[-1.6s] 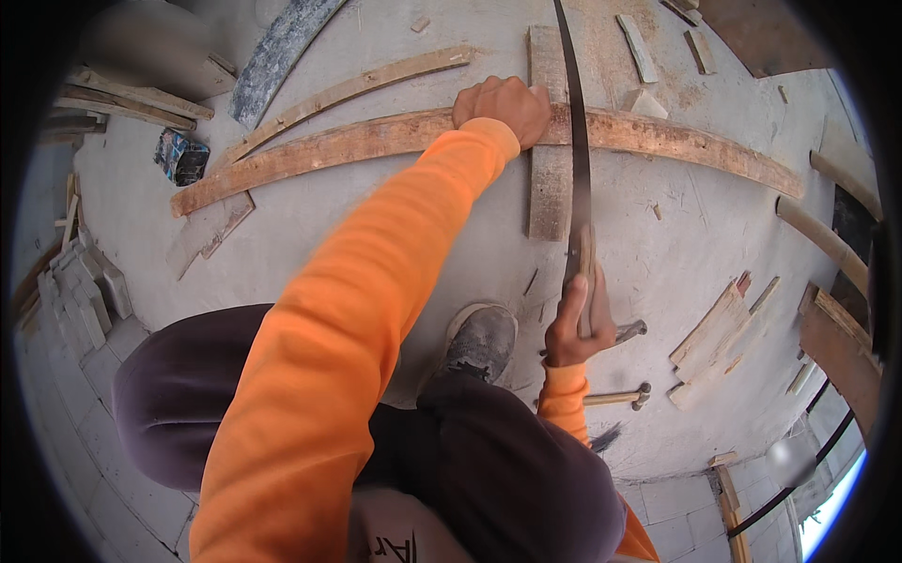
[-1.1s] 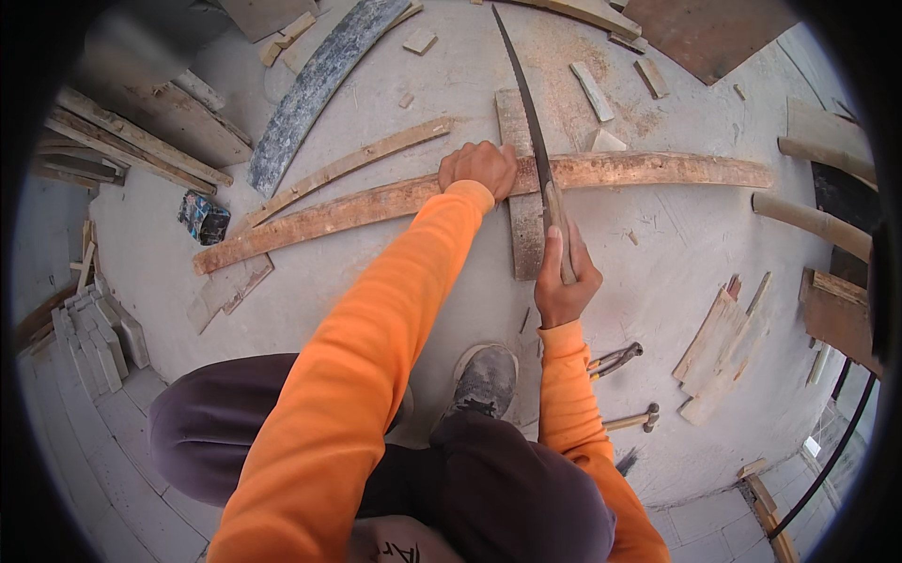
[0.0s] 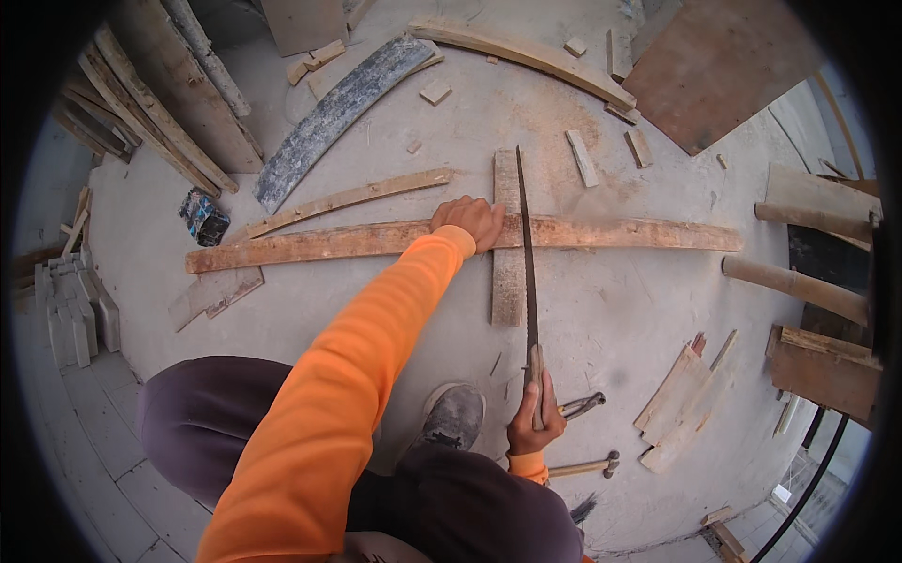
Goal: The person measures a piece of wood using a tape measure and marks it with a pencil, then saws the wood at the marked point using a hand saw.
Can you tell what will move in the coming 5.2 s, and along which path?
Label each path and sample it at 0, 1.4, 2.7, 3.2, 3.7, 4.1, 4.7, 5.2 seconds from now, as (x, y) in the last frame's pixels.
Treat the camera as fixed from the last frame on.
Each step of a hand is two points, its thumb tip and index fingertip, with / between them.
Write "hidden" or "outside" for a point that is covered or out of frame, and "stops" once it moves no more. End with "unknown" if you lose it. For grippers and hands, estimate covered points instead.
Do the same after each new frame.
hand saw with wooden handle: (531, 289) (526, 226) (539, 268) (538, 262) (539, 256) (541, 315) (542, 245) (533, 237)
right hand: (532, 387)/(543, 370) (534, 303)/(546, 285) (541, 361)/(553, 344) (538, 355)/(552, 337) (540, 353)/(553, 337) (540, 416)/(550, 399) (543, 333)/(555, 316) (541, 326)/(555, 309)

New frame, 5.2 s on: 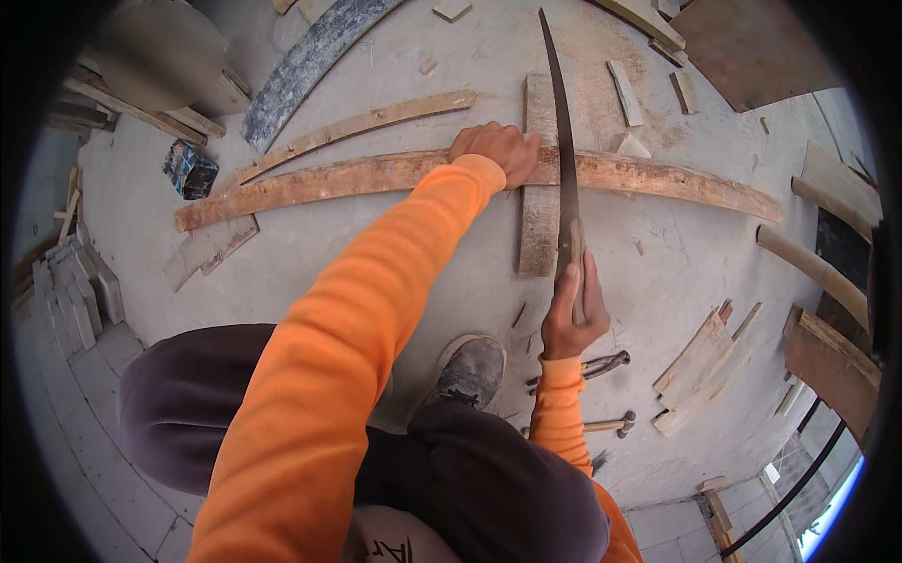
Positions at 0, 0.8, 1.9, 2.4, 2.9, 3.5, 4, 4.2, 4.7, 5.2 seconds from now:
hand saw with wooden handle: (568, 175) (570, 277) (574, 251) (573, 237) (573, 237) (575, 156) (567, 154) (563, 206) (569, 218) (577, 216)
long reddish-brown wooden plank: (479, 166) (487, 170) (479, 168) (477, 168) (476, 169) (482, 169) (478, 169) (471, 168) (478, 171) (454, 169)
right hand: (573, 279)/(589, 260) (558, 385)/(574, 365) (568, 346)/(583, 327) (568, 335)/(582, 316) (569, 335)/(582, 315) (580, 253)/(595, 233) (582, 253)/(597, 233) (564, 319)/(579, 299) (563, 329)/(580, 310) (572, 320)/(582, 300)

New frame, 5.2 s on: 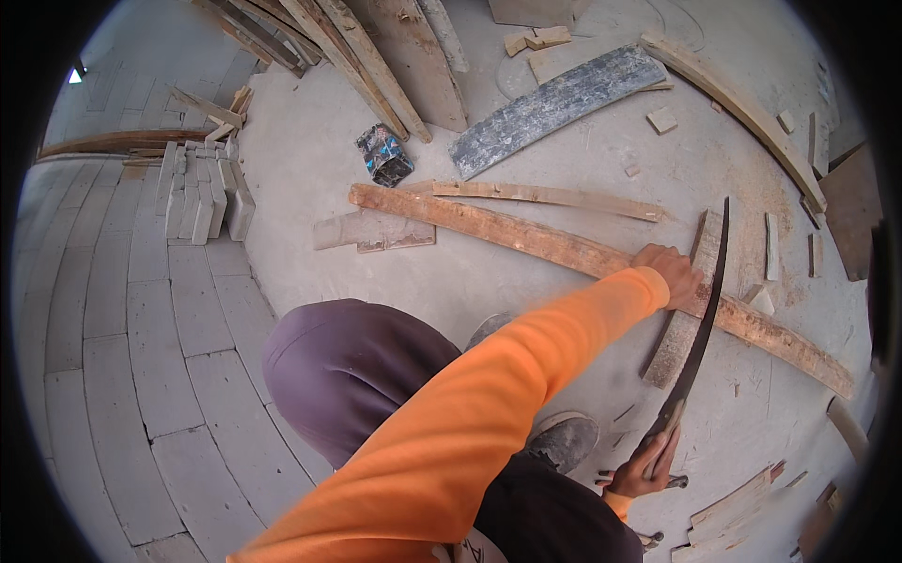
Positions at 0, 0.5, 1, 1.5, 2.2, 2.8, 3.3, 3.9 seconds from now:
hand saw with wooden handle: (700, 345) (728, 283) (722, 286) (713, 300) (689, 344) (674, 399) (672, 402) (681, 380)
long reddish-brown wooden plank: (620, 267) (633, 268) (641, 274) (643, 277) (636, 274) (645, 277) (642, 278) (637, 278)
right hand: (663, 430)/(676, 417) (699, 356)/(710, 349) (707, 353)/(730, 348) (682, 391)/(698, 381) (652, 436)/(668, 426) (626, 477)/(644, 467) (625, 478)/(643, 468) (643, 461)/(661, 452)

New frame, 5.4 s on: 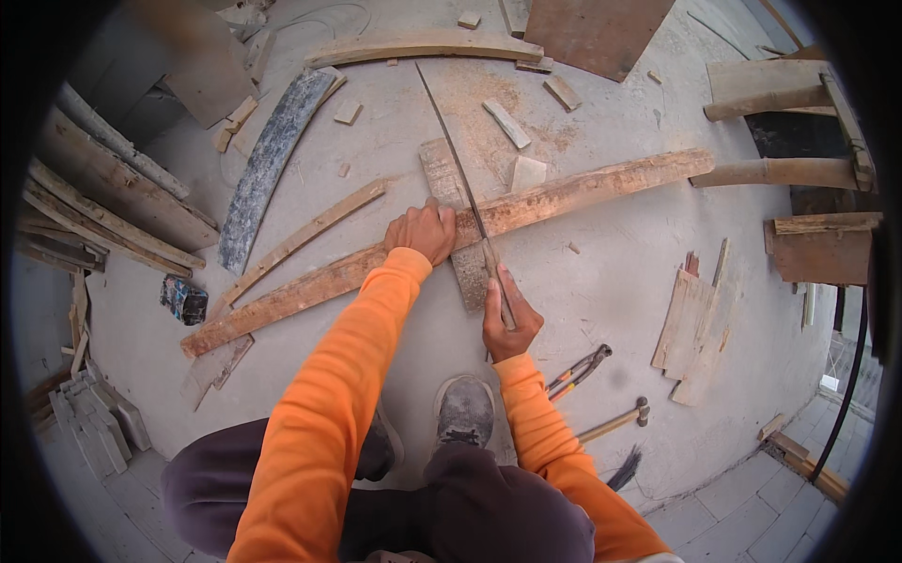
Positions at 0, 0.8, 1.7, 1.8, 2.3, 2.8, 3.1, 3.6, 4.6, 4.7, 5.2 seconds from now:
hand saw with wooden handle: (472, 204) (489, 200) (526, 298) (528, 281) (520, 257) (516, 249) (529, 291) (530, 292) (531, 290) (543, 323) (544, 313)
long reddish-brown wooden plank: (441, 236) (437, 240) (437, 243) (438, 243) (434, 246) (429, 246) (431, 244) (430, 244) stops
left hand: (445, 210)/(431, 216) (443, 206)/(429, 232) (463, 212)/(436, 234) (468, 212)/(441, 233) (466, 212)/(440, 238) (470, 211)/(437, 229) (467, 209)/(437, 228) (460, 206)/(438, 234) (456, 209)/(441, 235) stops
right hand: (494, 284)/(503, 265) (511, 273)/(520, 254) (550, 388)/(557, 367) (549, 382)/(552, 367) (544, 355)/(552, 337) (544, 342)/(552, 321) (548, 393)/(557, 375) (551, 393)/(559, 376) (552, 391)/(561, 370) (556, 428)/(567, 408) (557, 420)/(567, 403)

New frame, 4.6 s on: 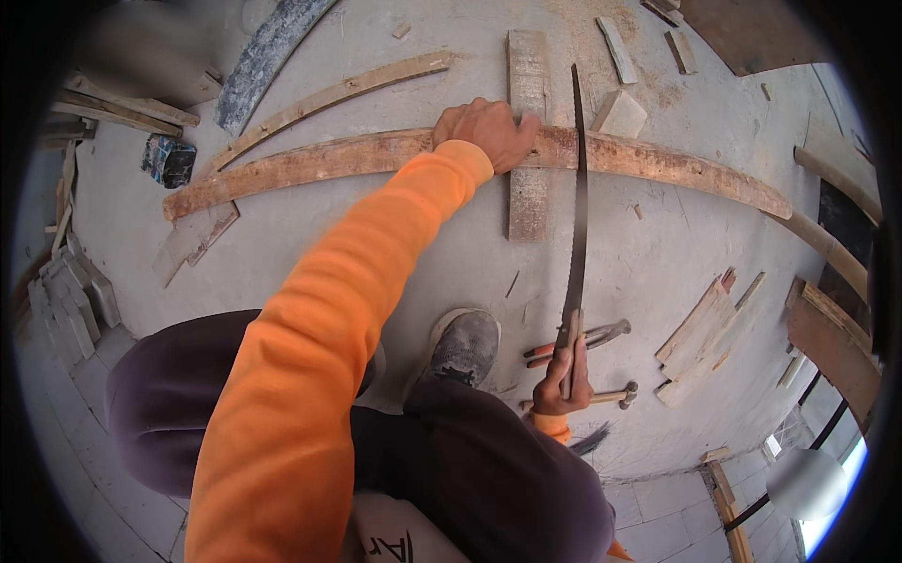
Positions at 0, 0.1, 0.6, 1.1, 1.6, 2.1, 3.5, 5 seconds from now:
hand saw with wooden handle: (579, 236) (577, 274) (581, 264) (579, 265) (581, 261) (582, 250) (584, 128) (567, 147)
left hand: (529, 116)/(497, 138) (529, 121)/(497, 139) (527, 120)/(500, 138) (528, 118)/(499, 134) (522, 118)/(499, 129) (527, 121)/(501, 130) (521, 111)/(493, 116) (507, 129)/(483, 144)
right hand: (565, 353)/(582, 335) (555, 391)/(572, 374) (559, 384)/(574, 368) (558, 382)/(573, 366) (562, 369)/(580, 349) (565, 369)/(581, 350) (587, 199)/(600, 180) (570, 219)/(586, 199)

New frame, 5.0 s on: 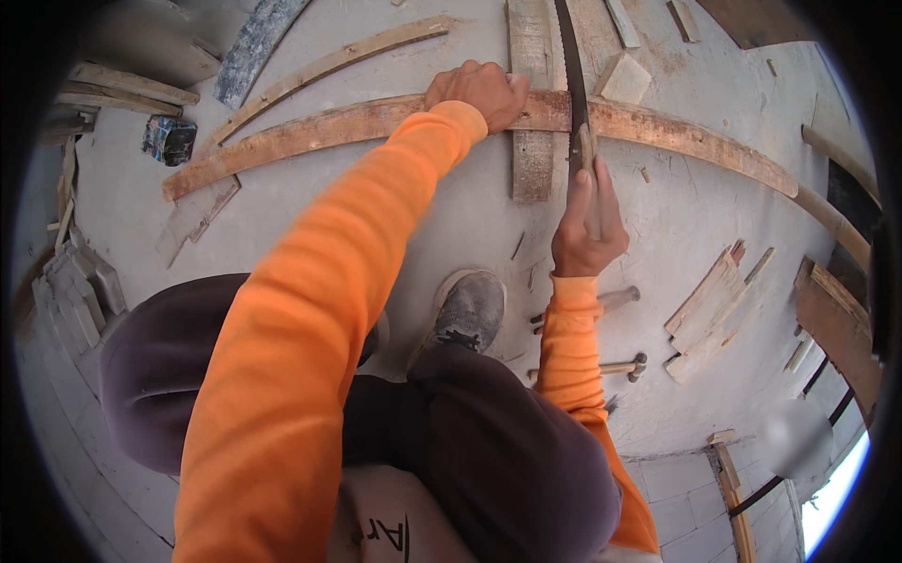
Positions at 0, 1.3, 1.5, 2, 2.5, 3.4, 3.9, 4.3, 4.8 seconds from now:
hand saw with wooden handle: (578, 106) (586, 223) (583, 97) (585, 92) (579, 89) (586, 148) (587, 159) (586, 103) (584, 204)
right hand: (582, 179)/(599, 159) (568, 348)/(582, 327) (589, 175)/(606, 155) (587, 181)/(606, 161) (587, 156)/(605, 136) (582, 251)/(599, 234) (582, 269)/(597, 253) (586, 190)/(604, 172) (572, 320)/(584, 302)

